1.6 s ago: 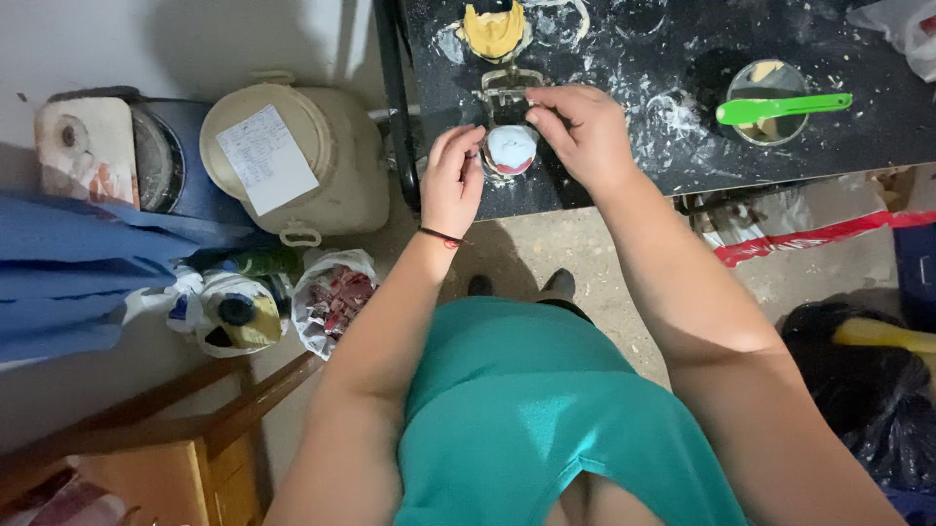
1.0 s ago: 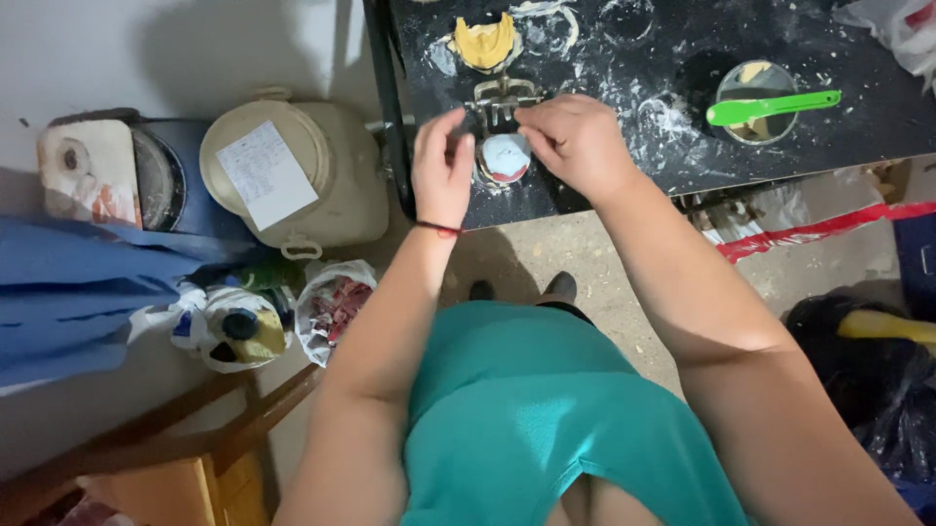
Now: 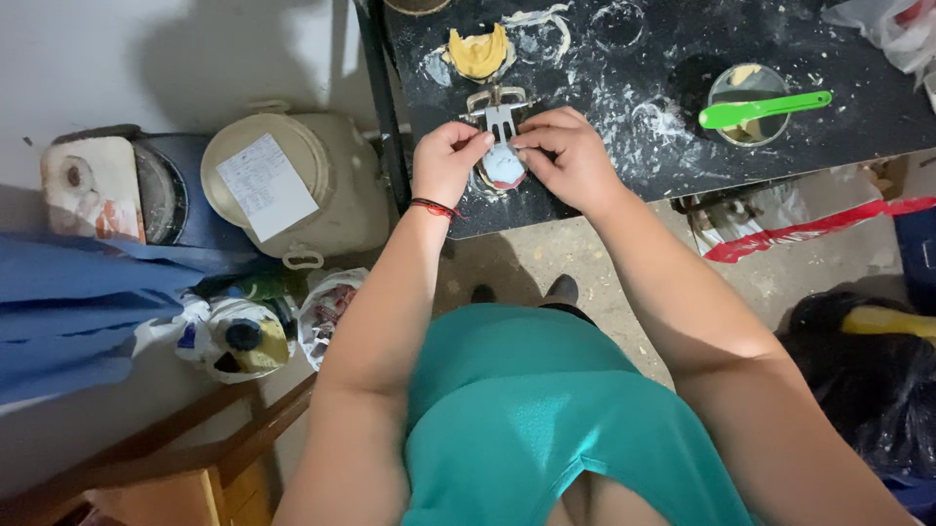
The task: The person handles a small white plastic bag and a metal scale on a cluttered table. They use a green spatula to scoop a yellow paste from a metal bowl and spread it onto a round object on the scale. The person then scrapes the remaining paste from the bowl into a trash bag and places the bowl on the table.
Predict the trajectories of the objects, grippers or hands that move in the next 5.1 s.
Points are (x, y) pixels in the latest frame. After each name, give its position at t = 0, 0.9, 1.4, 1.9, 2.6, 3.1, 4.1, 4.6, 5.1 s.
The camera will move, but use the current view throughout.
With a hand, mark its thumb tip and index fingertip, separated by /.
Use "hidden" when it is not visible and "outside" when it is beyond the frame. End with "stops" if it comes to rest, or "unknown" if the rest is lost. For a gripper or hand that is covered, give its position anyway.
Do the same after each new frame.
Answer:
left hand: (492, 137)/(486, 140) (467, 153)/(459, 136) (466, 119)/(463, 113) stops
right hand: (521, 147)/(517, 144) (526, 167)/(532, 142) (523, 167)/(524, 141) (525, 167)/(528, 136) (519, 170)/(527, 143) (503, 187)/(522, 141) (514, 176)/(526, 137) stops

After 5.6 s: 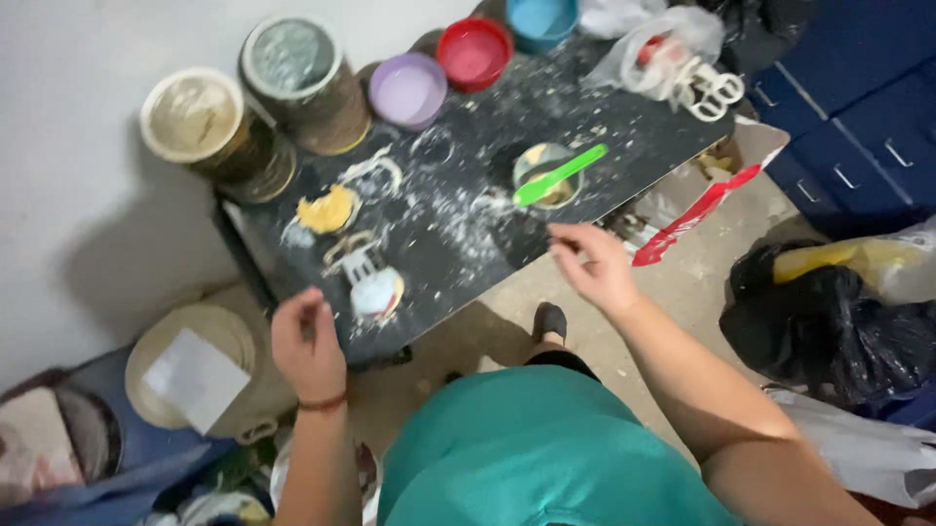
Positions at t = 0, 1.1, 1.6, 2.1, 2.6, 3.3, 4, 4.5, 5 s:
small white plastic bag: (617, 15) outside (555, 130) (393, 305) (394, 357) (426, 332) (437, 313) (431, 295) (436, 288)
small handwritten paper slip: hidden hidden (536, 169) (407, 307) (440, 318) (447, 313) (461, 298) (477, 277) (452, 316)
left hand: (319, 304)/(318, 293) (607, 94)/(559, 69) (505, 201)/(495, 163) (363, 343)/(366, 309) (371, 374)/(388, 349) (414, 326)/(414, 317) (419, 309)/(415, 292) (408, 310)/(354, 262) (354, 305)/(381, 265)
right hand: (553, 248)/(550, 230) (677, 44)/(663, 39) (574, 160)/(552, 159) (427, 317)/(429, 307) (436, 344)/(439, 321) (472, 316)/(464, 320) (486, 303)/(480, 308) (493, 288)/(491, 289) (465, 323)/(471, 330)

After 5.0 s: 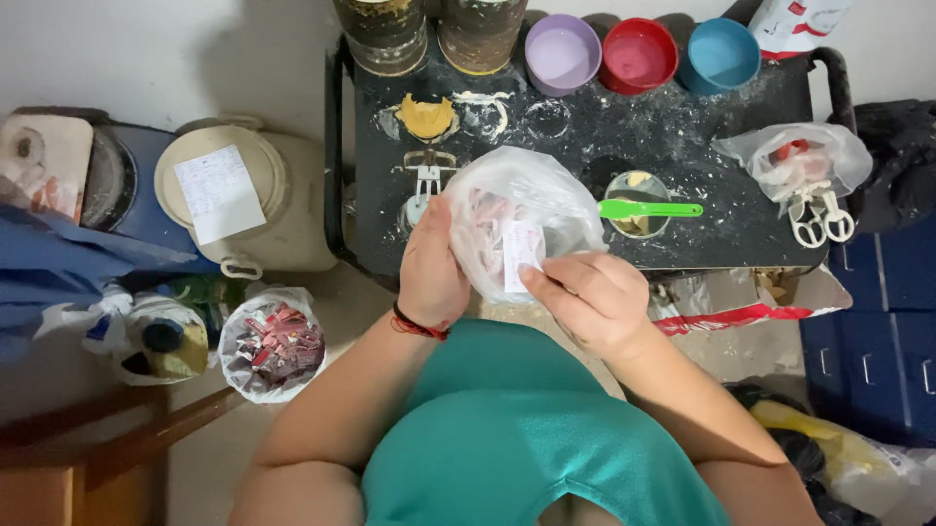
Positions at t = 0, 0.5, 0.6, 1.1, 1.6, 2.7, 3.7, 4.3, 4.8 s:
small white plastic bag: (521, 224) (526, 225) (528, 228) (542, 266) (373, 106) (391, 164) (382, 146) stops
small handwritten paper slip: (522, 256) (544, 248) (544, 243) hidden hidden hidden hidden hidden hidden
small metal mixing bowl: (638, 205) (638, 205) (638, 205) (638, 205) (638, 205) (638, 205) (618, 208) (415, 273) (240, 270)
green spatula: (649, 209) (649, 209) (649, 209) (649, 209) (649, 209) (644, 212) (655, 223) (420, 228) (288, 256)
left hand: (442, 194)/(481, 176) (439, 197)/(484, 185) (448, 206)/(486, 193) (536, 275)/(517, 258) (350, 117)/(356, 112) (391, 149)/(405, 120) (599, 203)/(588, 184) (398, 230)/(424, 213) (207, 238)/(251, 210)
right hand: (530, 267)/(531, 277) (555, 246)/(567, 247) (575, 235)/(559, 247) (569, 258)/(554, 271) (575, 266)/(548, 259) (642, 225)/(639, 213) (664, 224)/(649, 227) (426, 221)/(425, 215) (265, 275)/(254, 254)

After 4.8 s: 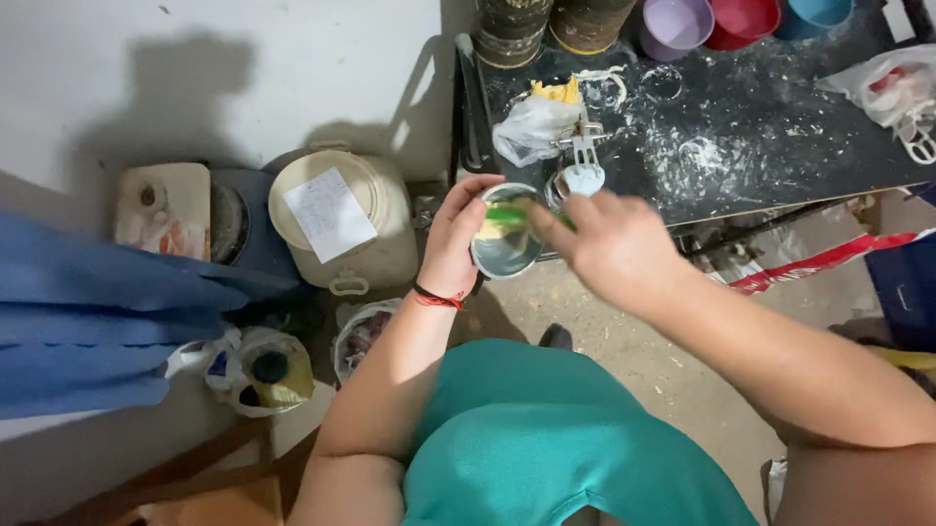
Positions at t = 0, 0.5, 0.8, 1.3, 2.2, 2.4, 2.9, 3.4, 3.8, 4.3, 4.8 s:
small metal mixing bowl: (506, 231) (531, 231) (559, 219) (581, 212) (585, 194) (600, 194) (594, 190) (550, 230) (570, 236) (583, 239) (583, 243)
green spatula: (529, 218) (549, 226) (588, 228) (601, 241) (659, 200) (651, 174) (617, 243) (656, 161) (635, 148) (638, 149) (644, 148)
left hand: (484, 203)/(500, 178) (502, 201)/(508, 178) (543, 194)/(540, 166) (552, 191)/(548, 162) (532, 169)/(540, 159) (579, 180)/(567, 154) (543, 193)/(540, 160) (497, 216)/(514, 206) (524, 219)/(533, 209) (540, 224)/(548, 212) (541, 228)/(550, 216)
right hand: (553, 223)/(539, 206) (580, 236)/(561, 223) (605, 233)/(587, 219) (596, 258)/(590, 242) (670, 201)/(658, 194) (669, 185)/(650, 174) (613, 255)/(596, 256) (651, 167)/(646, 169) (635, 155)/(631, 144) (633, 160)/(629, 149) (640, 157)/(636, 150)

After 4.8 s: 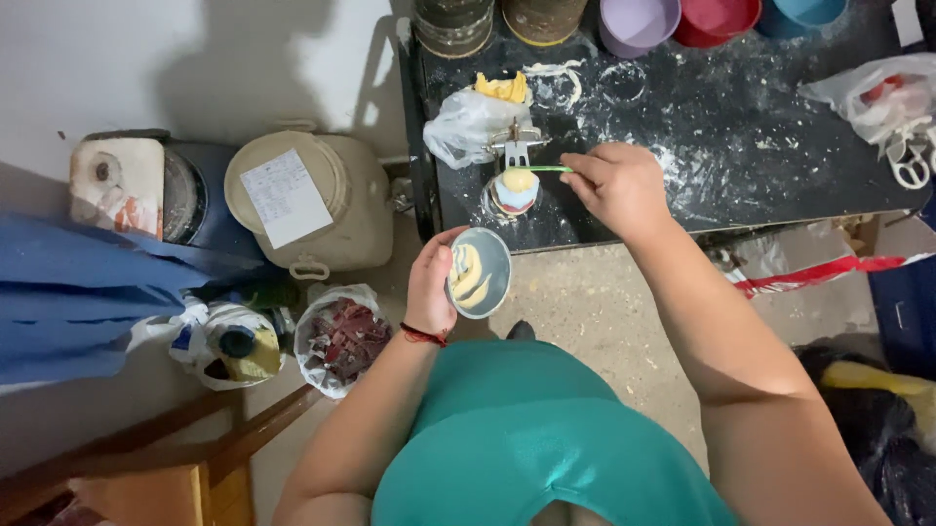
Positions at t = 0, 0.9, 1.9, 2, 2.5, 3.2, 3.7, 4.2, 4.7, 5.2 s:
small metal mixing bowl: (477, 272) (469, 273) (466, 274) (468, 273) (463, 270) (465, 261) (480, 255) (459, 228) stops
green spatula: (559, 169) (567, 168) (563, 166) (566, 166) (555, 173) (569, 186) (506, 239) (504, 274) (547, 241) (492, 283)
left hand: (448, 247)/(469, 232) (437, 247)/(461, 229) (428, 247)/(456, 229) (428, 246)/(459, 228) (419, 245)/(455, 226) (419, 240)/(446, 222) (462, 240)/(466, 211) (418, 223)/(432, 190) (433, 202)/(437, 190) (433, 221)/(435, 185)
right hand: (568, 174)/(565, 165) (578, 172)/(577, 165) (579, 171)/(580, 161) (582, 171)/(583, 162) (565, 177)/(565, 168) (588, 192)/(587, 182) (532, 246)/(524, 235) (514, 292)/(501, 277) (573, 245)/(558, 237) (499, 286)/(487, 273)

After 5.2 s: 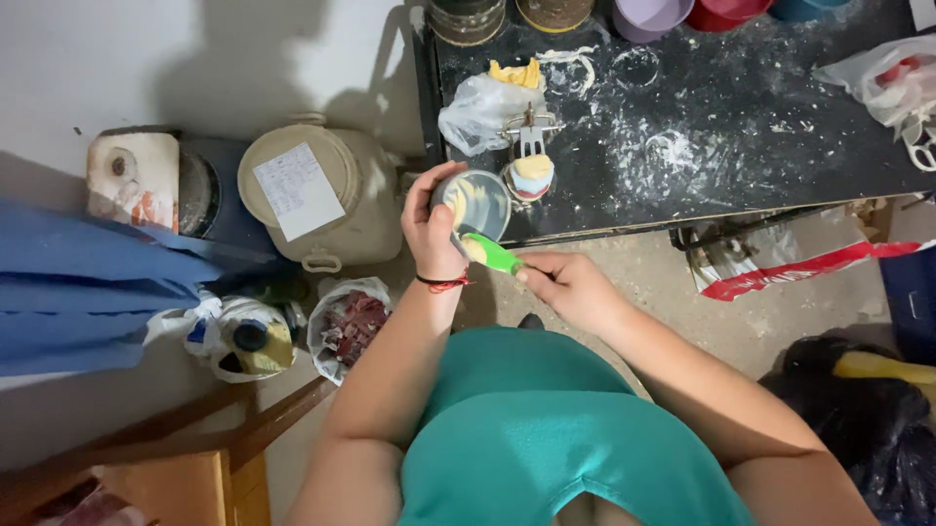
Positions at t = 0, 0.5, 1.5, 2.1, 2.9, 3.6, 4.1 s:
small metal mixing bowl: (472, 210) (460, 236) (473, 248) (470, 248) (458, 248) (466, 242) (468, 237)
green spatula: (510, 264) (573, 171) (576, 171) (580, 162) (557, 157) (576, 175) (572, 179)
left hand: (454, 201)/(454, 167) (421, 219)/(436, 207) (436, 229)/(458, 208) (431, 231)/(455, 207) (415, 231)/(443, 205) (421, 221)/(449, 203) (420, 215)/(445, 196)
right hand: (517, 267)/(505, 254) (583, 181)/(580, 167) (597, 182)/(588, 168) (601, 170)/(593, 155) (571, 160)/(564, 151) (595, 185)/(590, 169) (587, 187)/(576, 171)

